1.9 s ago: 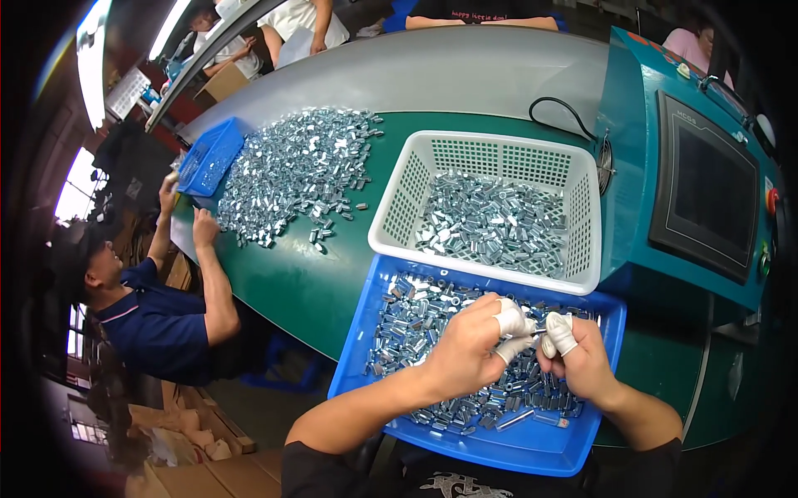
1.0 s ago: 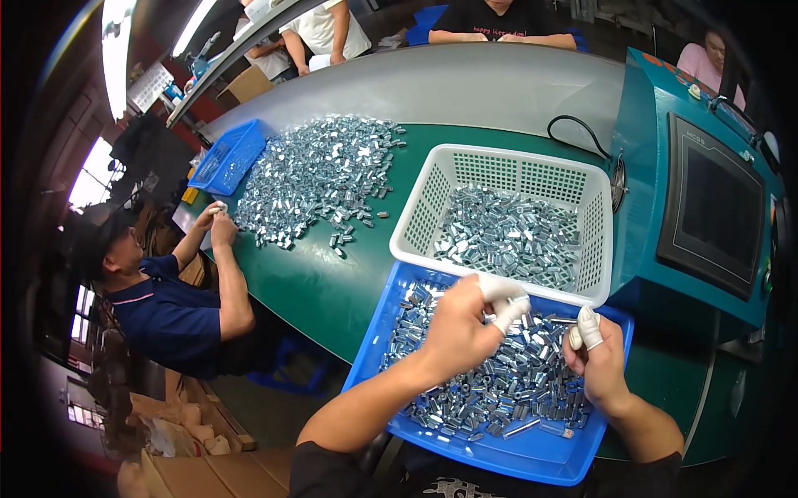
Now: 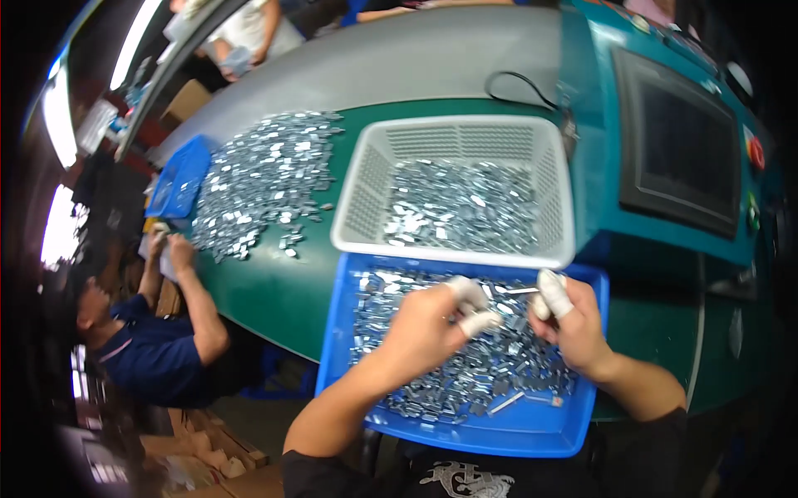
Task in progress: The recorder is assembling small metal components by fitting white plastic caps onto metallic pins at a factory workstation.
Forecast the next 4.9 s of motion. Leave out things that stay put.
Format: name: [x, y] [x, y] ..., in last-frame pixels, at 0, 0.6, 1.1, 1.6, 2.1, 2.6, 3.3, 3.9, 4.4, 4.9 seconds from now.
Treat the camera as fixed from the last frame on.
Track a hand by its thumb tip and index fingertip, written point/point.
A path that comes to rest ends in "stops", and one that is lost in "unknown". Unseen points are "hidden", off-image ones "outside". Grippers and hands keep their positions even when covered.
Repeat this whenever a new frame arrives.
steel gauge pin: [525, 290] [511, 307] [516, 317] [521, 306] [532, 287] [529, 293] [519, 293] [524, 306] [522, 309] [529, 287]
silver hex sleeve nut: hidden [480, 310] [500, 320] [507, 307] hidden hidden hidden hidden hidden hidden
silver hex sleeve nut: hidden hidden hidden hidden hidden hidden [488, 301] [500, 308] [504, 307] [467, 267]
left hand: [493, 321]/[480, 308] [492, 321]/[484, 302] [515, 331]/[505, 319] [505, 310]/[506, 307] [494, 300]/[486, 288] [494, 362]/[487, 345] [485, 316]/[491, 292] [504, 317]/[504, 301] [502, 317]/[498, 309] [473, 276]/[466, 250]
right hand: [547, 271]/[543, 314] [528, 293]/[528, 332] [525, 309]/[523, 337] [530, 299]/[530, 332] [554, 272]/[547, 310] [552, 274]/[545, 317] [539, 277]/[536, 320] [541, 292]/[537, 329] [533, 297]/[531, 332] [550, 274]/[545, 314]

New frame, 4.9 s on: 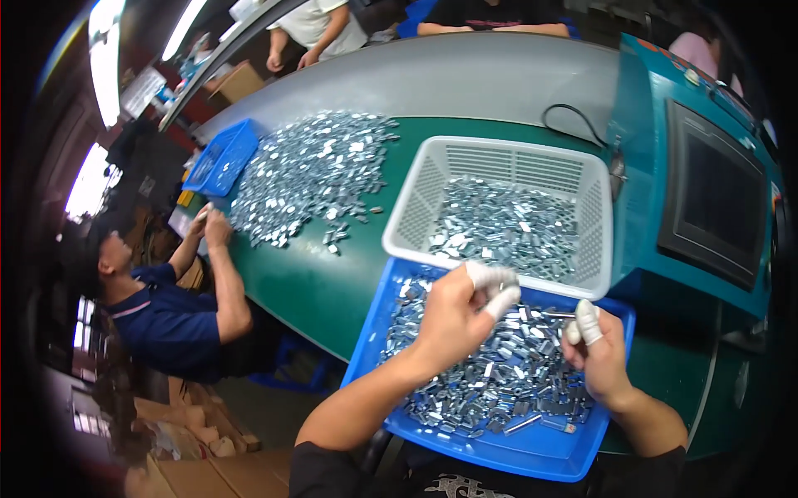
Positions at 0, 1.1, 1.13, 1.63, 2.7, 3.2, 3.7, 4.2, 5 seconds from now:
steel gauge pin: [564, 314] [555, 318] [556, 317] [550, 333] hidden [559, 316] [559, 316] [555, 323] [557, 336]
silver hex sleeve nut: hidden [523, 330] [525, 328] [527, 334] [540, 334] hidden hidden hidden hidden
silver hex sleeve nut: hidden hidden hidden hidden hidden hidden hidden [520, 305] [538, 337]
left hand: [513, 296]/[511, 271] [526, 346]/[521, 330] [527, 345]/[525, 326] [530, 345]/[532, 329] [543, 342]/[545, 322] [507, 281]/[500, 256] [498, 370]/[501, 353] [516, 314]/[522, 301] [533, 341]/[531, 331]
right hand: [585, 304]/[574, 341] [578, 306]/[568, 343] [577, 306]/[567, 342] [569, 324]/[561, 357] [557, 314]/[538, 358] [579, 297]/[573, 344] [583, 296]/[571, 340] [579, 306]/[569, 349] [576, 326]/[564, 352]

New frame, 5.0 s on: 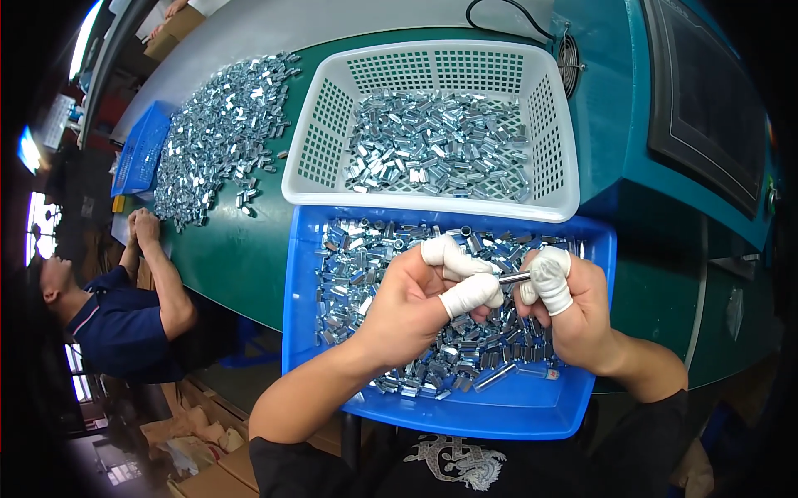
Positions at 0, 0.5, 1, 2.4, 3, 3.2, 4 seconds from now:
steel gauge pin: [516, 278] [504, 272] hidden hidden hidden [520, 252] [508, 275]
silver hex sleeve nut: hidden hidden hidden hidden [481, 258] [473, 249] [490, 283]
left hand: [485, 287]/[481, 273] [497, 300]/[489, 262] [506, 303]/[505, 274] [476, 317]/[480, 295] [474, 272]/[485, 248] [470, 267]/[472, 242] [489, 295]/[493, 272]
right hand: [540, 264]/[529, 296] [527, 248]/[523, 301] [516, 256]/[512, 322] unknown

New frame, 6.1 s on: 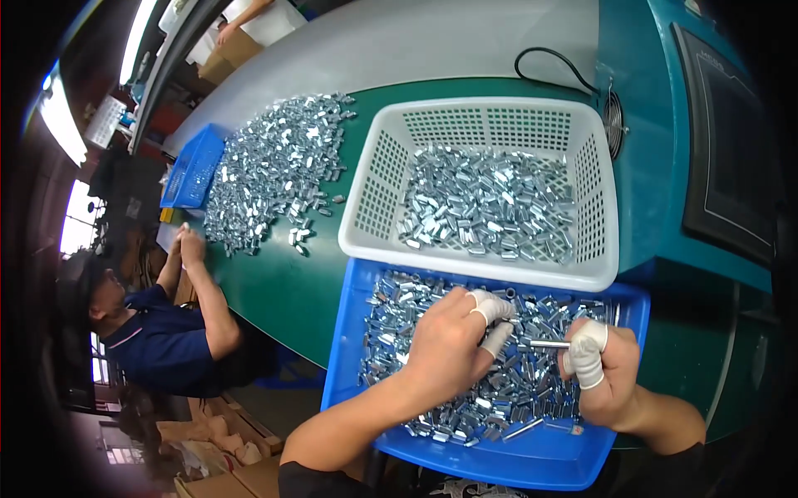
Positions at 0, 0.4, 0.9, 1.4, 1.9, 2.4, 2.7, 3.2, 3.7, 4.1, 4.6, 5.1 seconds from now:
steel gauge pin: [552, 344] [542, 339] [541, 334] [535, 338] [556, 317] [574, 297] [574, 301] [567, 306] [564, 312] [548, 317] [543, 337] hidden
silver hex sleeve nut: [507, 321] [525, 333] [513, 336] [515, 346] [531, 356] hidden hidden hidden hidden hidden hidden hidden
silver hex sleeve nut: hidden hidden hidden hidden hidden hidden hidden hidden hidden [514, 318] [527, 346] [535, 359]
left hand: [504, 328]/[507, 313] [522, 345]/[531, 323] [509, 348]/[518, 329] [532, 361]/[526, 317] [537, 368]/[536, 342] [481, 270]/[463, 240] [532, 370]/[516, 345] [514, 392]/[512, 370] [510, 399]/[517, 388] [507, 327]/[512, 305] [523, 354]/[529, 336] [540, 374]/[542, 346]
right hand: [576, 337]/[573, 362] [557, 328]/[560, 361] [567, 322]/[559, 365] [560, 311]/[557, 364] [550, 317]/[529, 374] [603, 272]/[587, 330] [605, 274]/[590, 335] [591, 283]/[582, 343] [592, 287]/[579, 342] [580, 297]/[569, 345] [557, 314]/[553, 363] [549, 322]/[559, 382]

